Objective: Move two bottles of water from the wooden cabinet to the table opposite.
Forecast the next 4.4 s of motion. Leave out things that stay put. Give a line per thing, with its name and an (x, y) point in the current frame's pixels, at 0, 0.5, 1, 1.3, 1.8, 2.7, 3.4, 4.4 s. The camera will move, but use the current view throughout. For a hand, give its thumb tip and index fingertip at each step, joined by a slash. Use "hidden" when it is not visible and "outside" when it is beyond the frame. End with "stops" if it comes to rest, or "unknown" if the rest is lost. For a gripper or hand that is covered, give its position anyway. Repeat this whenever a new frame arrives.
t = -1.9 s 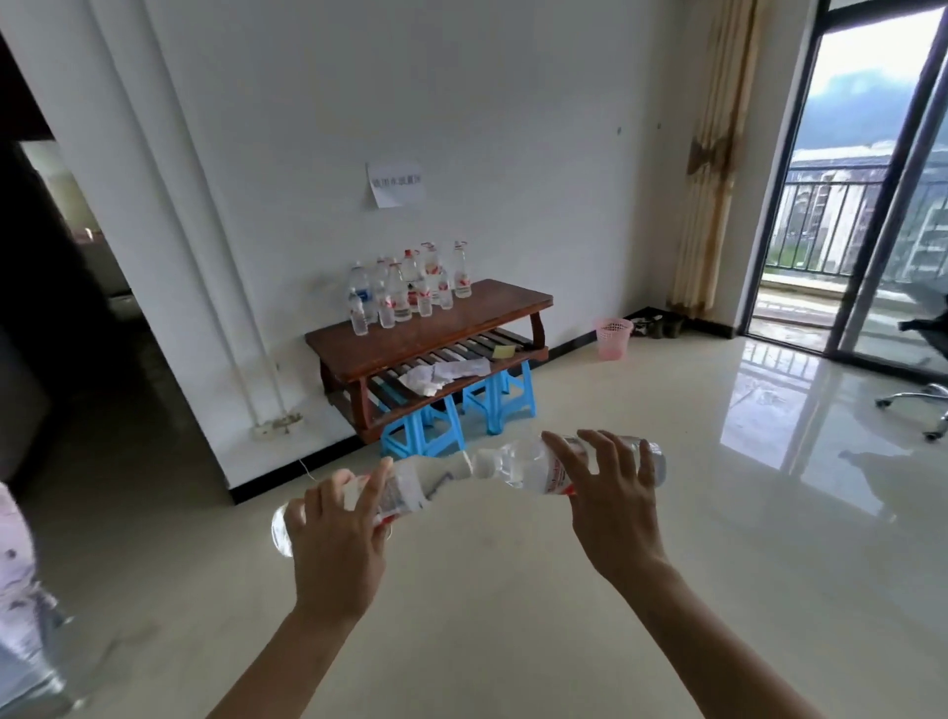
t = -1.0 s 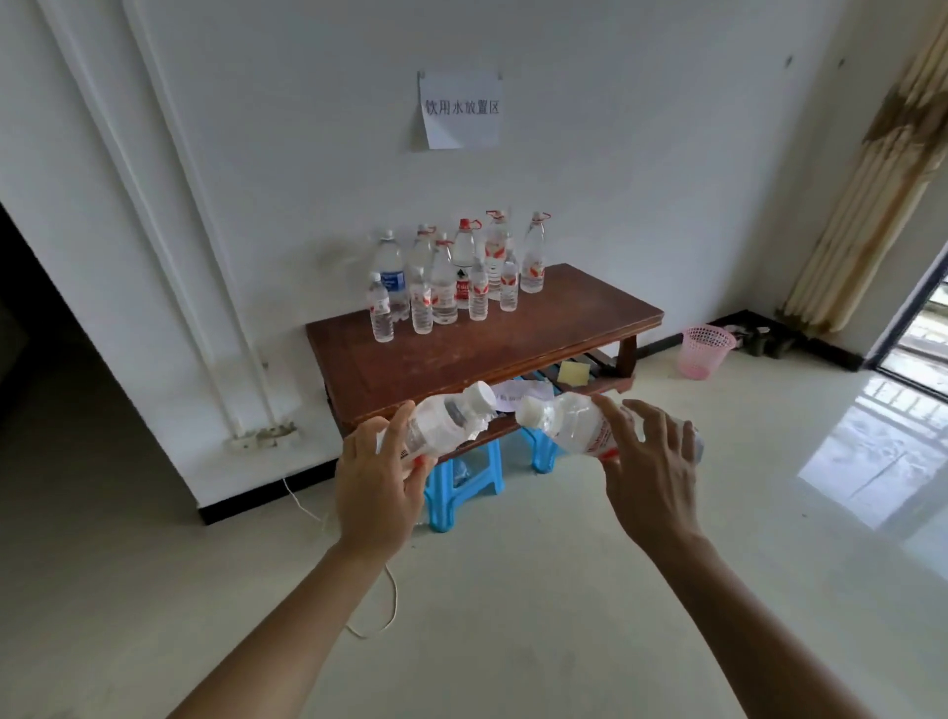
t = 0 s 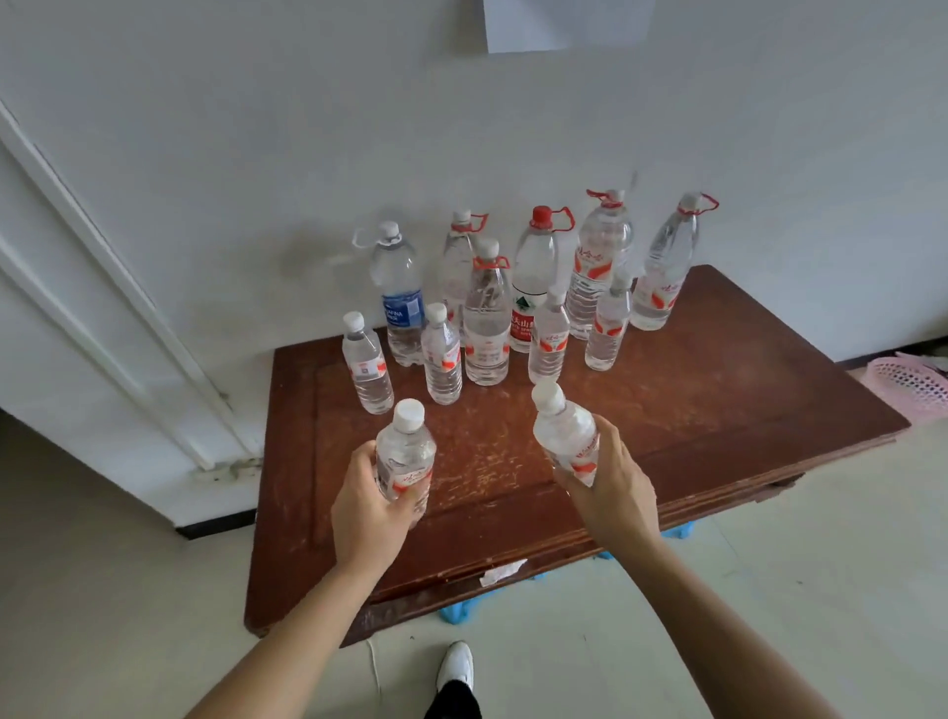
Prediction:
small water bottle with red and white label: (404, 457) (414, 375) (413, 390) (413, 390) hidden hidden hidden hidden
small water bottle with red and white label: (569, 436) (500, 376) (497, 376) (497, 376) hidden hidden hidden hidden
left hand: (431, 480)/(389, 449) (432, 388)/(399, 363) (425, 428)/(408, 420) (513, 408)/(501, 426) outside unknown
right hand: (551, 466)/(588, 417) (481, 394)/(519, 369) (488, 396)/(533, 368) (629, 416)/(683, 394) unknown

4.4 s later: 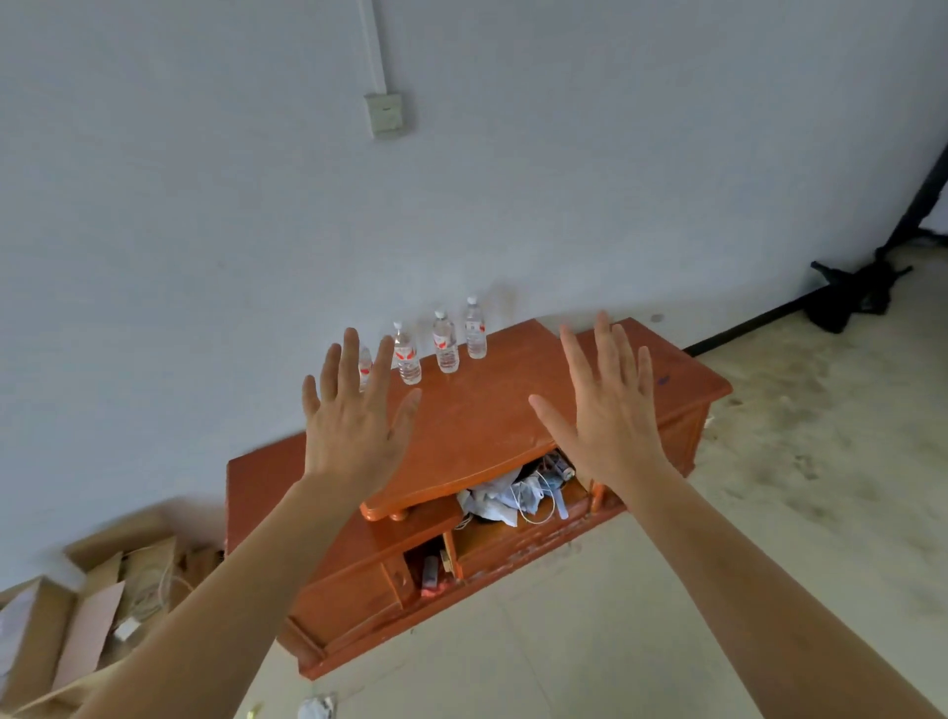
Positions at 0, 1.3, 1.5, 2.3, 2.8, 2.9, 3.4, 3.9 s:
small water bottle with red and white label: (446, 342) (446, 342) (446, 342) (440, 342) (447, 353) (452, 361) (397, 310) (333, 343)
small water bottle with red and white label: (476, 329) (476, 329) (476, 329) (473, 328) (486, 345) (491, 351) (466, 279) (381, 265)
left hand: (411, 391)/(384, 341) (460, 281)/(431, 271) (468, 293)/(436, 286) (457, 332)/(425, 324) (464, 340)/(435, 338) (468, 350)/(439, 344) (415, 309)/(386, 293) (362, 342)/(334, 283)
right hand: (536, 392)/(573, 324) (500, 259)/(511, 236) (499, 264)/(510, 243) (466, 332)/(483, 304) (480, 348)/(490, 323) (484, 354)/(494, 331) (464, 284)/(469, 256) (400, 276)/(378, 231)

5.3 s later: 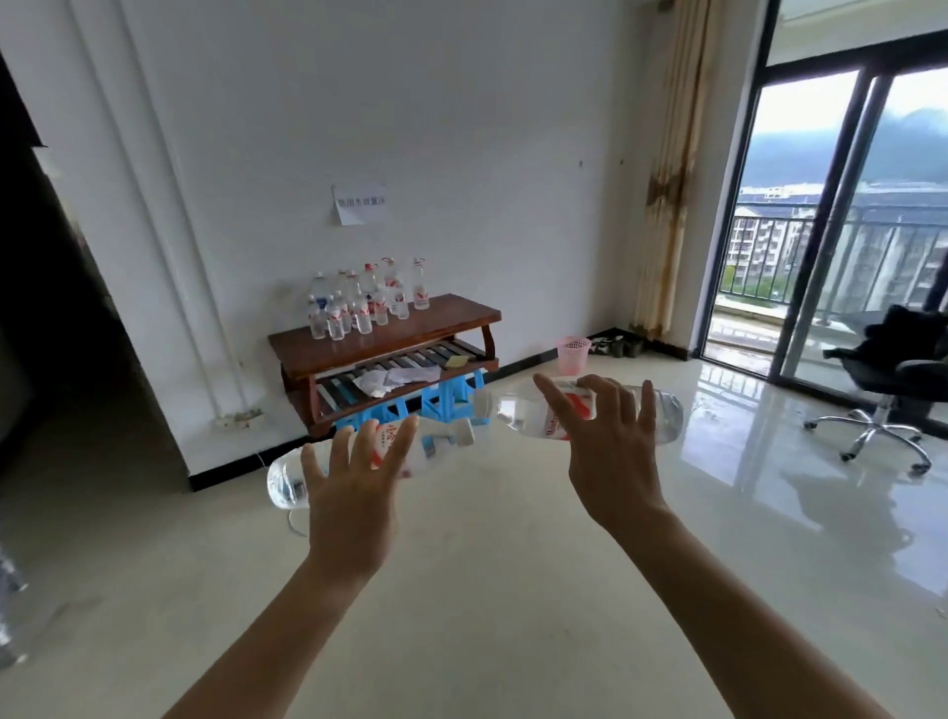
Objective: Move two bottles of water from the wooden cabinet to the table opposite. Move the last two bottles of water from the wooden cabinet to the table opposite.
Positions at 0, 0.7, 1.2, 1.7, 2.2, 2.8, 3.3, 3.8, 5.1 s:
small water bottle with red and white label: (370, 460) (380, 321) (398, 281) (381, 269) (394, 270) (394, 291) (393, 296) (392, 281) hidden
small water bottle with red and white label: (581, 411) (480, 297) (465, 263) (425, 259) (428, 267) (420, 290) (418, 295) (412, 280) hidden
left hand: (384, 494)/(405, 421) (389, 337)/(395, 304) (404, 295)/(407, 271) (387, 281)/(384, 260) (398, 280)/(389, 266) (400, 297)/(386, 289) (399, 302)/(385, 294) (391, 275)/(383, 270) (591, 270)/(607, 255)
right hand: (591, 444)/(553, 370) (492, 318)/(467, 280) (471, 283)/(457, 256) (431, 273)/(418, 252) (432, 280)/(426, 260) (417, 296)/(424, 287) (414, 301)/(422, 293) (412, 277)/(420, 264) (593, 287)/(610, 272)

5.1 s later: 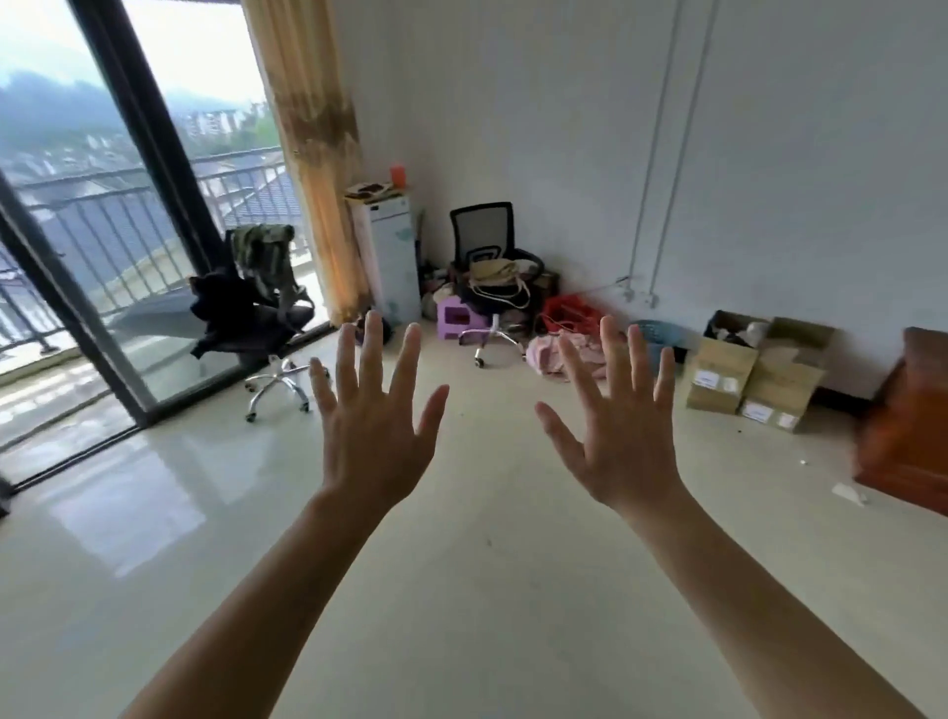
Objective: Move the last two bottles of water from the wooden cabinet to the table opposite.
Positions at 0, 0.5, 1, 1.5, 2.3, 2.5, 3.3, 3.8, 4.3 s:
left hand: (441, 391)/(411, 333) (888, 289)/(883, 246) outside outside outside outside outside outside outside
right hand: (546, 399)/(573, 333) outside outside outside outside outside outside outside outside

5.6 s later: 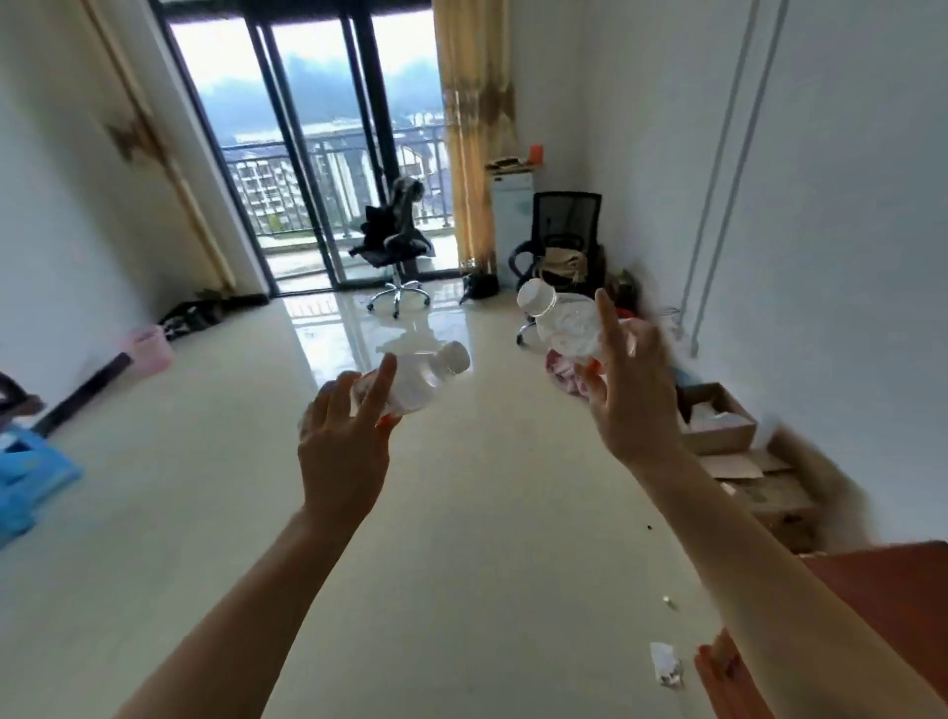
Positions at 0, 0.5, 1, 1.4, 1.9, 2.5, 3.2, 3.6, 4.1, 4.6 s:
small water bottle with red and white label: (393, 388) (7, 424) outside outside outside outside outside outside outside outside
small water bottle with red and white label: (585, 326) (201, 331) (40, 304) outside outside outside outside outside outside outside
left hand: (395, 418)/(383, 359) (35, 440)/outside outside outside outside outside outside outside outside outside
right hand: (579, 365)/(607, 296) (211, 357)/(185, 299) (55, 318)/(6, 274) outside outside outside outside outside outside outside

